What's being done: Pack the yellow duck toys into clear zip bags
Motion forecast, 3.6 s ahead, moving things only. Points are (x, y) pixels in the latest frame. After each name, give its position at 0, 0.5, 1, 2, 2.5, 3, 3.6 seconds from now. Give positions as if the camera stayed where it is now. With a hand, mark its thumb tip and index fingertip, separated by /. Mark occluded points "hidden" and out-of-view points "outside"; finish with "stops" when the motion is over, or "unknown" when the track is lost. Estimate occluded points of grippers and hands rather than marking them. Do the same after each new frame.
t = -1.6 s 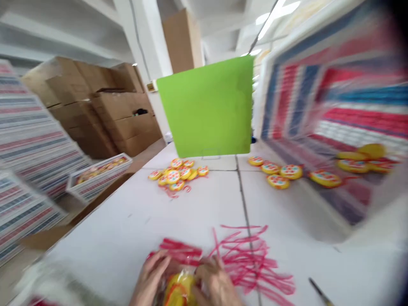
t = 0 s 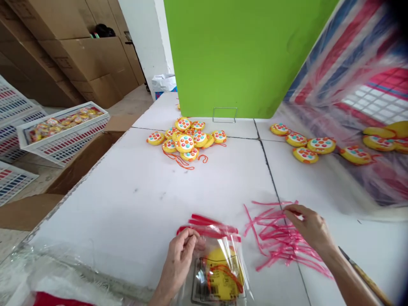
yellow duck toy: (223, 274) (223, 272) (224, 270) (86, 143) hidden hidden hidden
clear zip bag: (218, 268) (219, 268) (219, 267) (83, 142) hidden hidden hidden
yellow duck toy: (185, 143) (185, 143) (185, 143) (185, 143) (181, 143) (207, 171) (209, 217)
left hand: (199, 235)/(200, 242) (201, 238)/(201, 241) (195, 239)/(196, 237) (92, 186)/(81, 184) unknown
right hand: (287, 211)/(284, 212) (281, 235)/(278, 226) (236, 233)/(242, 240) (220, 193)/(216, 191) (178, 149)/(179, 139) (207, 176)/(207, 168) (218, 226)/(215, 205)

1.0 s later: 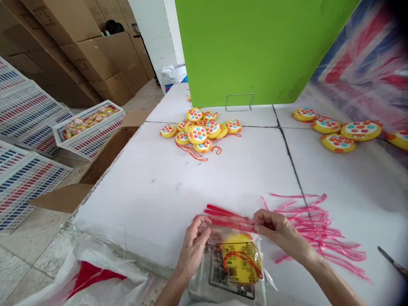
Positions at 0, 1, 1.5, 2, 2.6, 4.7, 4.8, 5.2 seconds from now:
yellow duck toy: (241, 258) (106, 135) hidden hidden hidden hidden hidden hidden
clear zip bag: (236, 255) (103, 134) hidden hidden hidden hidden hidden hidden
yellow duck toy: (198, 134) (198, 134) (193, 134) (221, 162) (225, 207) (226, 214) stops
wooden-handled knife: (395, 264) hidden hidden hidden hidden hidden hidden (240, 219)
left hand: (211, 227)/(212, 226) (115, 175)/(105, 173) unknown
right hand: (253, 224)/(259, 231) (235, 184)/(230, 182) (190, 140)/(190, 130) (222, 167)/(221, 158) (234, 216)/(231, 195) unknown

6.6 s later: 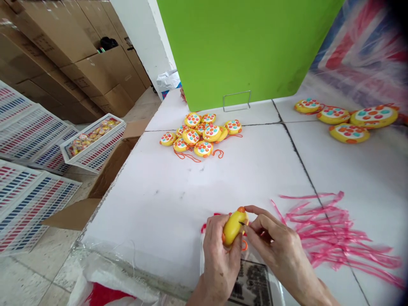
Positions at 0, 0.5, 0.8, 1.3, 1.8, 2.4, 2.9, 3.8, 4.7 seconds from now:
yellow duck toy: (235, 227) (234, 229) (234, 229) (233, 230) (229, 226) (243, 193) (251, 218) (261, 238) (245, 255)
clear zip bag: (252, 277) (252, 277) (252, 277) (252, 277) (252, 277) (252, 277) (252, 277) (252, 277) (243, 282)
left hand: (237, 232)/(235, 220) (237, 233)/(235, 222) (238, 233)/(235, 222) (235, 236)/(232, 223) (226, 231)/(231, 220) (225, 247)/(231, 251) (243, 256)/(246, 252) (239, 255)/(246, 255) (220, 237)/(223, 248)

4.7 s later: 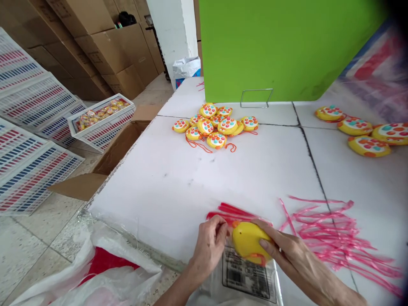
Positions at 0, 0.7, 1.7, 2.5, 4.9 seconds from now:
yellow duck toy: (252, 242) hidden (256, 265) (251, 263) hidden
yellow duck toy: (249, 124) (249, 124) (249, 124) (249, 124) (261, 164)
left hand: (228, 224)/(230, 234) (233, 230)/(237, 242) (229, 229)/(228, 232) (218, 228)/(221, 235) unknown

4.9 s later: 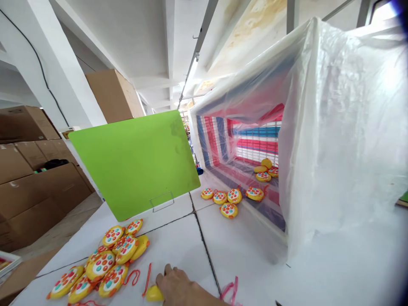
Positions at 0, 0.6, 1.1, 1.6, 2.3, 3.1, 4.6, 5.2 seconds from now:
yellow duck toy: (156, 294) outside outside outside outside hidden hidden hidden

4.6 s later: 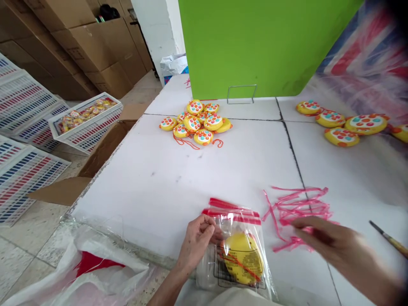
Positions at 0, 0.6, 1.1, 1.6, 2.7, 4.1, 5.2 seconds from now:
yellow duck toy: (243, 258) (241, 257) (227, 253) (97, 129) hidden hidden hidden
clear zip bag: (237, 255) (236, 256) (227, 252) (92, 128) hidden hidden hidden
yellow duck toy: (203, 137) (203, 137) (203, 137) (203, 137) (237, 149) (254, 189) (241, 225)
yellow duck toy: (192, 123) (192, 123) (192, 123) (192, 123) (218, 139) (225, 143) (225, 143)
yellow duck toy: (181, 131) (181, 131) (181, 131) (181, 131) (208, 151) (212, 152) (212, 152)
yellow duck toy: (168, 123) (168, 123) (168, 123) (168, 123) (195, 134) (200, 137) (200, 137)
left hand: (218, 225)/(216, 228) (214, 225)/(213, 228) (203, 232)/(193, 234) (133, 141)/(130, 135) (209, 135)/(204, 129) (229, 239)/(234, 226) (220, 239)/(226, 241)
right hand: (284, 229)/(283, 227) (258, 227)/(259, 235) (280, 235)/(281, 242) unknown

